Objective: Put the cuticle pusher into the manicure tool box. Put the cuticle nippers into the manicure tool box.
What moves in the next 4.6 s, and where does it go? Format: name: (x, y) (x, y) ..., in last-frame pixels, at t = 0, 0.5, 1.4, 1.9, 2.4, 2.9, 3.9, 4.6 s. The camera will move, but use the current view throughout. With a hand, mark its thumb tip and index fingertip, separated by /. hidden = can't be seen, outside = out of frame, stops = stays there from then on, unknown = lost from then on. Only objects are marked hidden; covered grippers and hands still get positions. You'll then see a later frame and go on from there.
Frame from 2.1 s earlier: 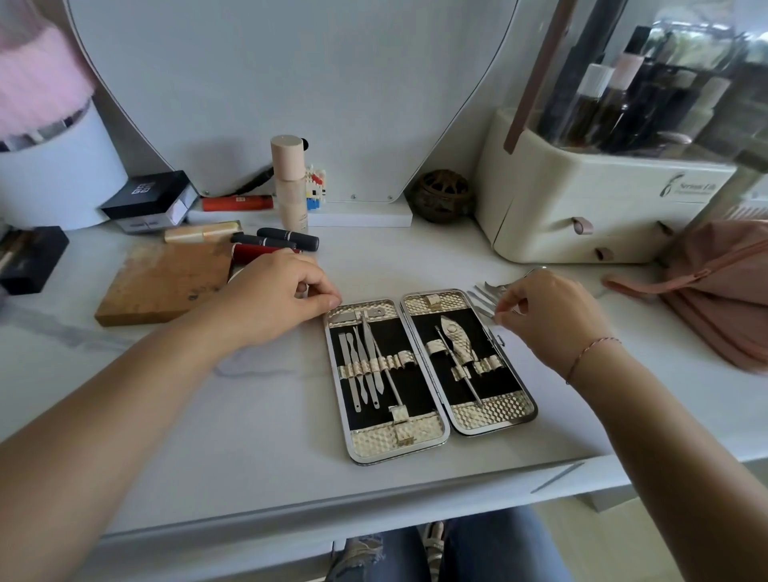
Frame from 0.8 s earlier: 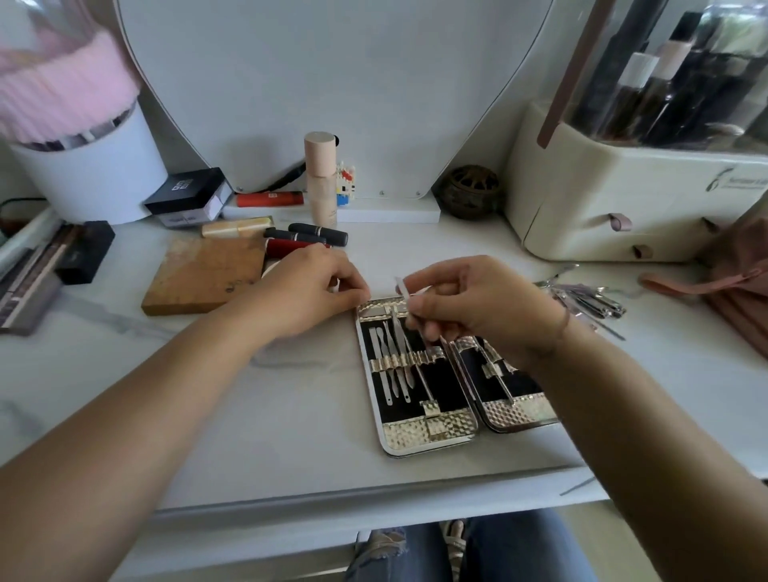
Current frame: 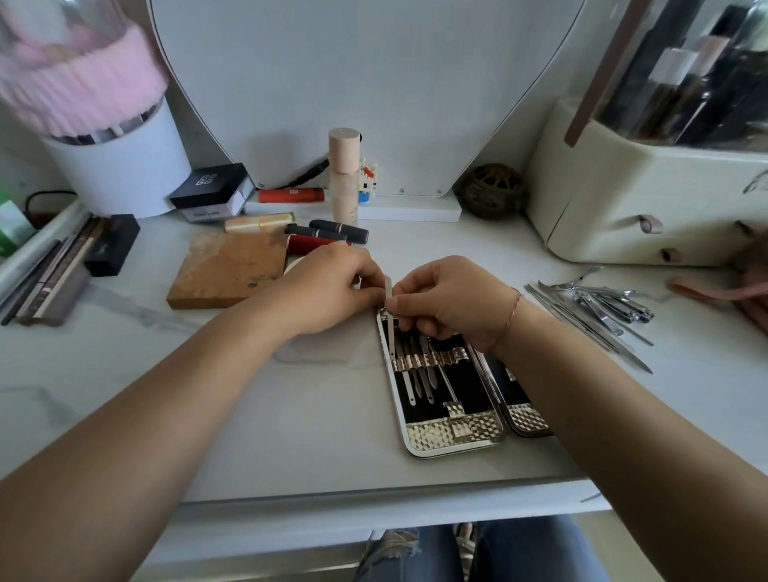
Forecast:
flat slim steel chisel tool: (390, 318) (392, 327) (394, 349) (395, 362) stops
thin steel needle tool: hidden hidden hidden hidden hidden hidden (571, 319) (532, 332)
right hand: (384, 305)/(389, 308) (381, 318)/(403, 327) (402, 329)/(380, 314) (410, 356)/(377, 330) (557, 305)/(559, 306) (562, 313)/(575, 326) (555, 292)/(554, 299) (519, 309)/(528, 318)

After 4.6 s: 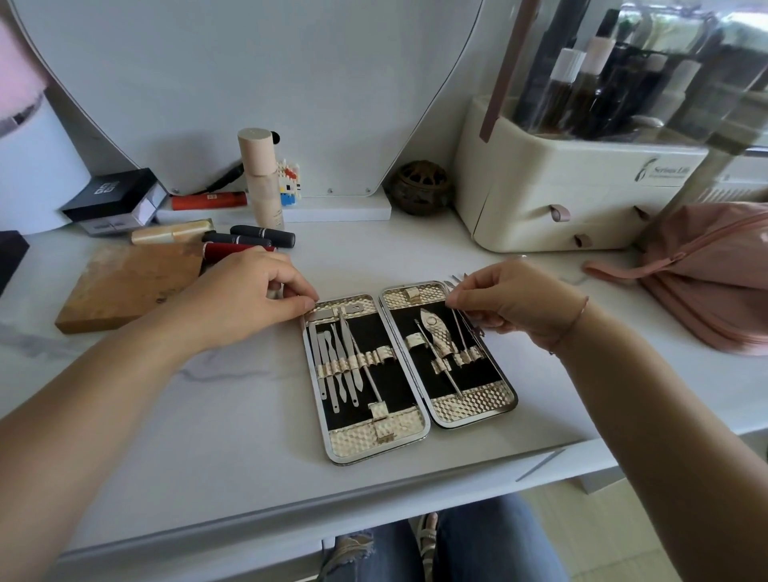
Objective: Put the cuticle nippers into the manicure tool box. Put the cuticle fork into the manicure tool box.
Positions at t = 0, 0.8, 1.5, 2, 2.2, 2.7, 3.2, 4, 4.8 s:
thin steel needle tool: (457, 324) (454, 323) (452, 329) (454, 328) (459, 325) (462, 345) (464, 357) stops
right hand: (443, 302)/(453, 311) (443, 296)/(449, 306) (443, 306)/(444, 313) (443, 302)/(448, 315) (448, 302)/(454, 311) (447, 322)/(457, 331) (445, 329)/(458, 337) (512, 290)/(521, 291) (484, 293)/(494, 293)

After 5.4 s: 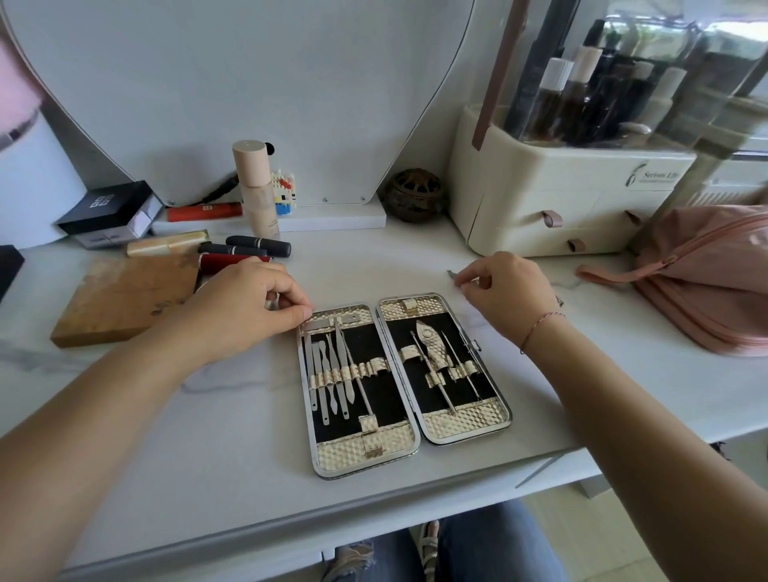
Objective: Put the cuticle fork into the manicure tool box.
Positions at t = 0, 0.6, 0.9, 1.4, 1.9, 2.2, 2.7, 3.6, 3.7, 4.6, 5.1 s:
double-ended steel cuticle pusher: hidden hidden (464, 297) (460, 306) (423, 278) (338, 297) (346, 309) (360, 323) (359, 325) (360, 344) (364, 357)
left hand: (312, 309)/(312, 310) (311, 309)/(311, 311) (312, 309)/(313, 309) (314, 309)/(318, 310) (331, 289)/(328, 269) (319, 250)/(334, 267) (337, 279)/(335, 277) (314, 303)/(335, 296) stops
right hand: (471, 278)/(454, 279) (458, 303)/(475, 300) (479, 304)/(481, 310) (482, 302)/(493, 320) (428, 293)/(433, 307) (336, 297)/(336, 312) (331, 310)/(324, 295) (348, 316)/(359, 323) (347, 319)/(361, 325) (348, 298)/(330, 291) (357, 319)/(330, 308)

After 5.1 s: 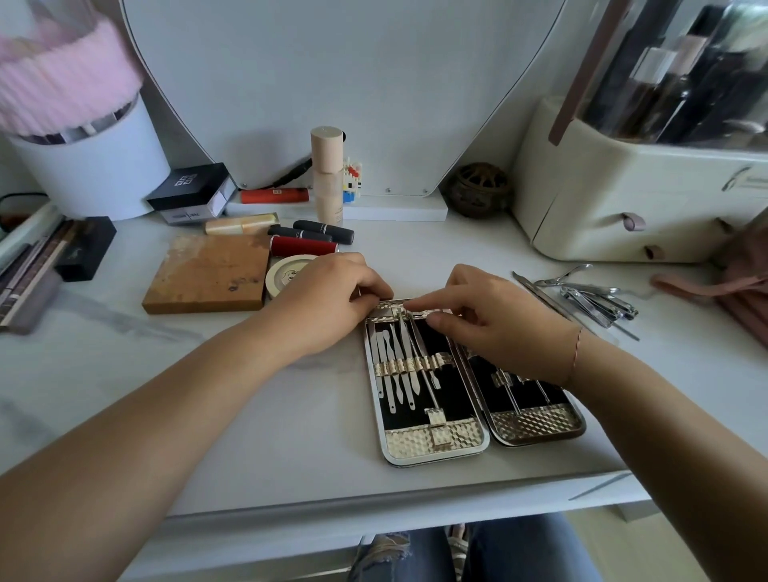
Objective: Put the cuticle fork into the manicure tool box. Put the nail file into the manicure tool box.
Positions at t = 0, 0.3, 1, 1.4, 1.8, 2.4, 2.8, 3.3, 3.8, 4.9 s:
small steel pick: hidden hidden hidden hidden hidden hidden (548, 314) (529, 332) (533, 356) (539, 371)
right hand: (424, 311)/(396, 297) (429, 326)/(402, 309) (427, 391)/(411, 311) (424, 386)/(413, 301) (547, 311)/(557, 303) (558, 303)/(558, 316) (534, 298)/(527, 292) (511, 310)/(522, 319) (509, 340)/(526, 344) (570, 320)/(583, 320)

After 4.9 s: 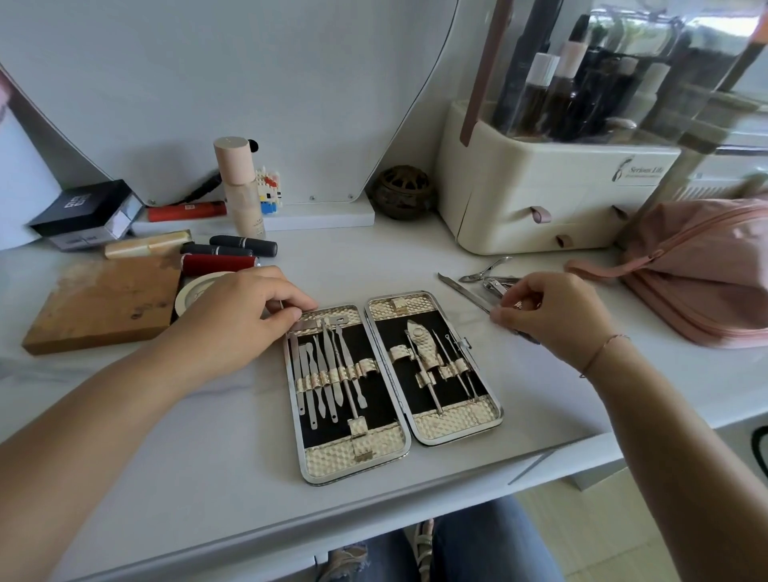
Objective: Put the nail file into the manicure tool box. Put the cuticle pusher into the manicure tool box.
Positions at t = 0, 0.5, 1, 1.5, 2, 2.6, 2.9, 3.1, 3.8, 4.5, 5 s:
wide rectangular nail file: hidden hidden hidden (458, 286) (389, 310) (400, 351) (407, 369) stops
long hook-tipped steel file: (486, 306) (486, 306) (486, 306) (486, 306) hidden hidden hidden hidden (482, 311) (402, 282) (349, 305)
right hand: (493, 312)/(504, 311) (482, 308)/(500, 308) (498, 303)/(505, 317) (451, 297)/(442, 254) (386, 285)/(370, 273) (383, 312)/(377, 306) (381, 328)/(379, 323) (403, 303)/(396, 297) (471, 306)/(485, 314) (399, 275)/(397, 281) (348, 297)/(352, 300)

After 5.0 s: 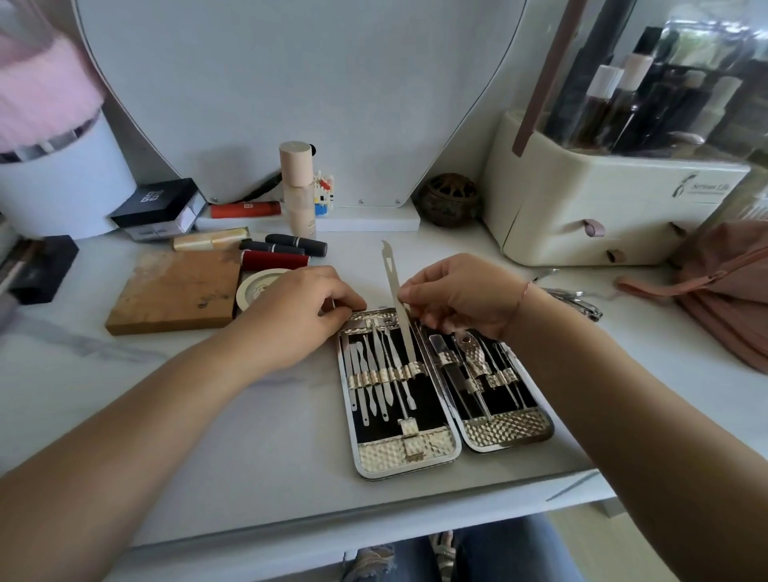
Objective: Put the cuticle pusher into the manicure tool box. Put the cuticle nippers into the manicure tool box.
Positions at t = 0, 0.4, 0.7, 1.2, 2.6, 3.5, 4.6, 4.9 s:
long hook-tipped steel file: (400, 307) (408, 341) (409, 350) (419, 372) (422, 380) stops
slim steel tweezers: hidden hidden hidden hidden hidden (437, 294) (409, 327) (404, 328)
right hand: (398, 299)/(403, 303) (407, 329)/(412, 335) (382, 275)/(387, 277) (381, 300)/(388, 303) (518, 309)/(535, 323) (448, 297)/(420, 292) (402, 288)/(404, 284) (397, 295)/(397, 292)

